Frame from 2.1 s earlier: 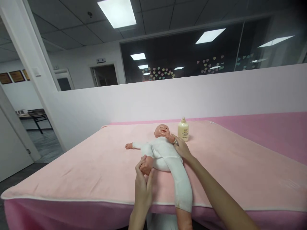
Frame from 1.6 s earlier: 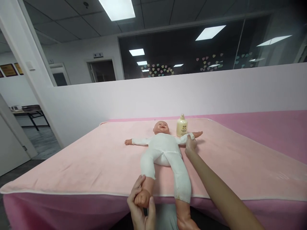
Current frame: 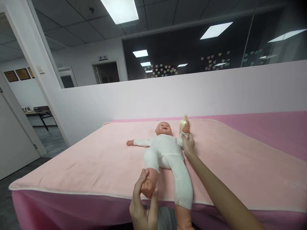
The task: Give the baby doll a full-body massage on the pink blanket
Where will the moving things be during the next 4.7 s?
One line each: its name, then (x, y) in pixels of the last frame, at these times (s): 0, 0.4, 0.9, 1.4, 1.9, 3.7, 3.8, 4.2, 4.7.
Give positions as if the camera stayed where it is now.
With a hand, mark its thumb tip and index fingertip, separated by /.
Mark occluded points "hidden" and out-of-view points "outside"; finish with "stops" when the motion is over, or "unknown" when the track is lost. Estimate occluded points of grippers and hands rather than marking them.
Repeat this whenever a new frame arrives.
left hand: (152, 189)/(143, 175) (157, 155)/(155, 146) (147, 181)/(134, 168) (152, 150)/(144, 138) (152, 169)/(143, 153) (174, 222)/(178, 204) unknown
right hand: (183, 136)/(185, 132) (177, 139)/(174, 132) (192, 138)/(192, 136) (173, 141)/(170, 133) (184, 134)/(184, 131) (186, 136)/(188, 135) (189, 136)/(192, 134) (174, 140)/(172, 134) (186, 136)/(186, 135)

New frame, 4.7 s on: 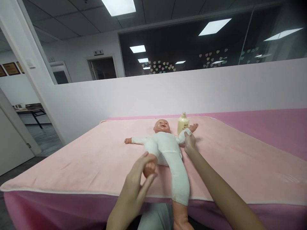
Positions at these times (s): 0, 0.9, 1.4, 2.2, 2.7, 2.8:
left hand: (154, 174)/(156, 160) (157, 188)/(158, 179) (153, 154)/(152, 142) (153, 156)/(149, 142) (155, 167)/(155, 151) (152, 156)/(152, 141)

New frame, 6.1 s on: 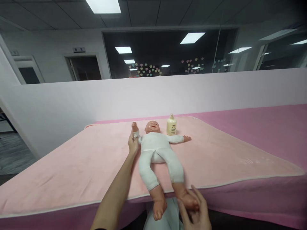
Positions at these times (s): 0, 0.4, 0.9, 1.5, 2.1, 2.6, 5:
left hand: (139, 138)/(137, 129) (144, 141)/(147, 133) (137, 136)/(132, 130) (137, 138)/(134, 133) (144, 139)/(145, 132) unknown
right hand: (183, 196)/(195, 184) (168, 153)/(166, 148) (182, 185)/(190, 173) (187, 192)/(187, 181) (173, 157)/(173, 147) (170, 146)/(169, 136) (192, 158)/(192, 163)

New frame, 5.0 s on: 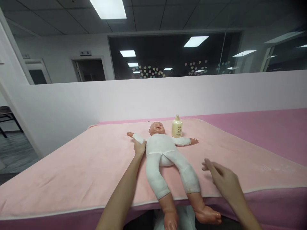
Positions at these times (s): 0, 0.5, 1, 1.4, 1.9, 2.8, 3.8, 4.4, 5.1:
right hand: (203, 161)/(202, 166) (174, 136)/(170, 136) (178, 137)/(176, 137) stops

